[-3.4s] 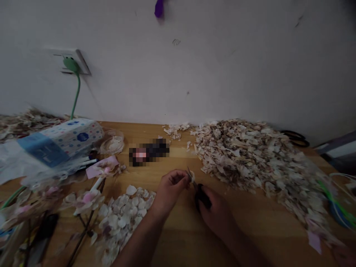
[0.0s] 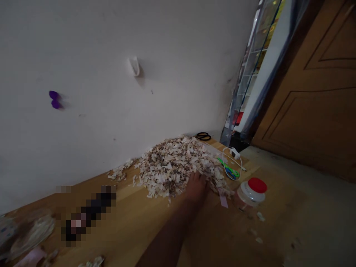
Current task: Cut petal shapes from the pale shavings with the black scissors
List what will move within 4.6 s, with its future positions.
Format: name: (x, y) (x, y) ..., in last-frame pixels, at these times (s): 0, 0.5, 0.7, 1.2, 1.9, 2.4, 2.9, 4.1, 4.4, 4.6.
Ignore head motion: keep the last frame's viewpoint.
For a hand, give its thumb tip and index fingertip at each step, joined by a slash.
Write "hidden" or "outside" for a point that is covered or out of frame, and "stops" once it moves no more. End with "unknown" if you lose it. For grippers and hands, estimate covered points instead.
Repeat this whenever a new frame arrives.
black scissors: hidden hidden hidden (147, 198) (146, 208) (147, 203) (148, 199) (154, 199) (149, 206) (149, 209)
pale pinkish shaving: hidden hidden (186, 172) (122, 206) (133, 207) (129, 205) (131, 213) (131, 209) (125, 208) (135, 212)
left hand: (208, 184)/(208, 180) (210, 173)/(210, 174) (189, 170)/(191, 175) (125, 210)/(125, 211) (136, 211)/(139, 208) (130, 209)/(132, 207) (134, 212)/(135, 209) (128, 210)/(128, 211) (121, 210)/(121, 206) (128, 210)/(129, 209)

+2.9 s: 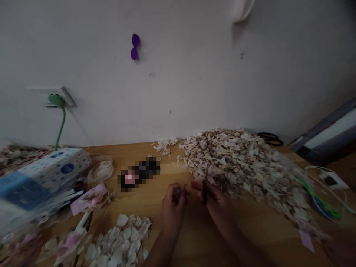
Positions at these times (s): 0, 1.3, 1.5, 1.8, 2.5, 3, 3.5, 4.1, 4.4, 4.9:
black scissors: (205, 186) (207, 188) (200, 192) (200, 195) (201, 192) (213, 184) (207, 190) (190, 197) stops
pale pinkish shaving: (181, 190) (182, 186) (176, 182) (186, 191) (195, 190) (187, 187) (180, 185) (172, 186) stops
left hand: (185, 191)/(186, 188) (181, 187)/(177, 186) (174, 184)/(170, 179) (181, 187)/(179, 186) (190, 191)/(189, 186) (192, 196)/(197, 192) (182, 187)/(179, 187) (175, 186)/(172, 184) (176, 187)/(173, 184) (177, 186)/(175, 184)
right hand: (198, 191)/(196, 183) (206, 194)/(202, 184) (201, 198)/(196, 190) (197, 200)/(194, 193) (195, 193)/(194, 188) (204, 187)/(205, 180) (202, 193)/(199, 188) (190, 205)/(190, 198) (192, 206)/(190, 196) (193, 206)/(191, 196)

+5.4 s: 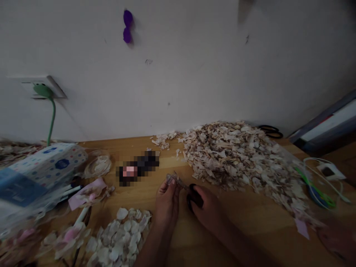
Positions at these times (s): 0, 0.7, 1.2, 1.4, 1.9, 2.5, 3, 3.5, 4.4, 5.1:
black scissors: (189, 190) (190, 190) (191, 190) (199, 186) (190, 189) (205, 189) (203, 190) (203, 189) (192, 188) (189, 191)
pale pinkish shaving: (172, 179) (173, 178) (173, 178) (172, 179) (169, 181) (177, 186) (188, 191) (189, 186) (174, 178) (171, 180)
left hand: (175, 180)/(173, 177) (176, 181)/(175, 179) (177, 180)/(176, 181) (175, 180)/(174, 179) (174, 180)/(171, 178) (187, 186)/(185, 184) (192, 189)/(191, 189) (192, 193)/(193, 188) (175, 181)/(171, 177) (175, 181)/(173, 180)
right hand: (193, 199)/(189, 189) (194, 198)/(189, 189) (195, 196)/(189, 191) (197, 191)/(194, 190) (191, 197)/(192, 191) (195, 195)/(198, 186) (197, 198)/(197, 186) (196, 195)/(198, 187) (190, 198)/(192, 191) (190, 199)/(189, 193)

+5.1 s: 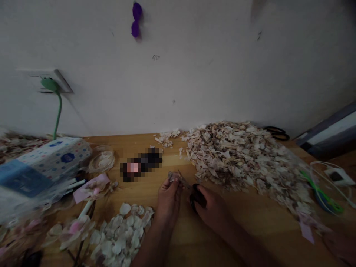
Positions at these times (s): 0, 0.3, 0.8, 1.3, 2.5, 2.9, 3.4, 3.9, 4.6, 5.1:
right hand: (193, 198)/(192, 191) (195, 199)/(192, 190) (194, 200)/(192, 193) (194, 200)/(191, 195) (196, 199)/(192, 190) (196, 199)/(192, 192) (196, 200)/(193, 191) (197, 199)/(192, 191) (196, 201)/(193, 198) (196, 200)/(192, 194)

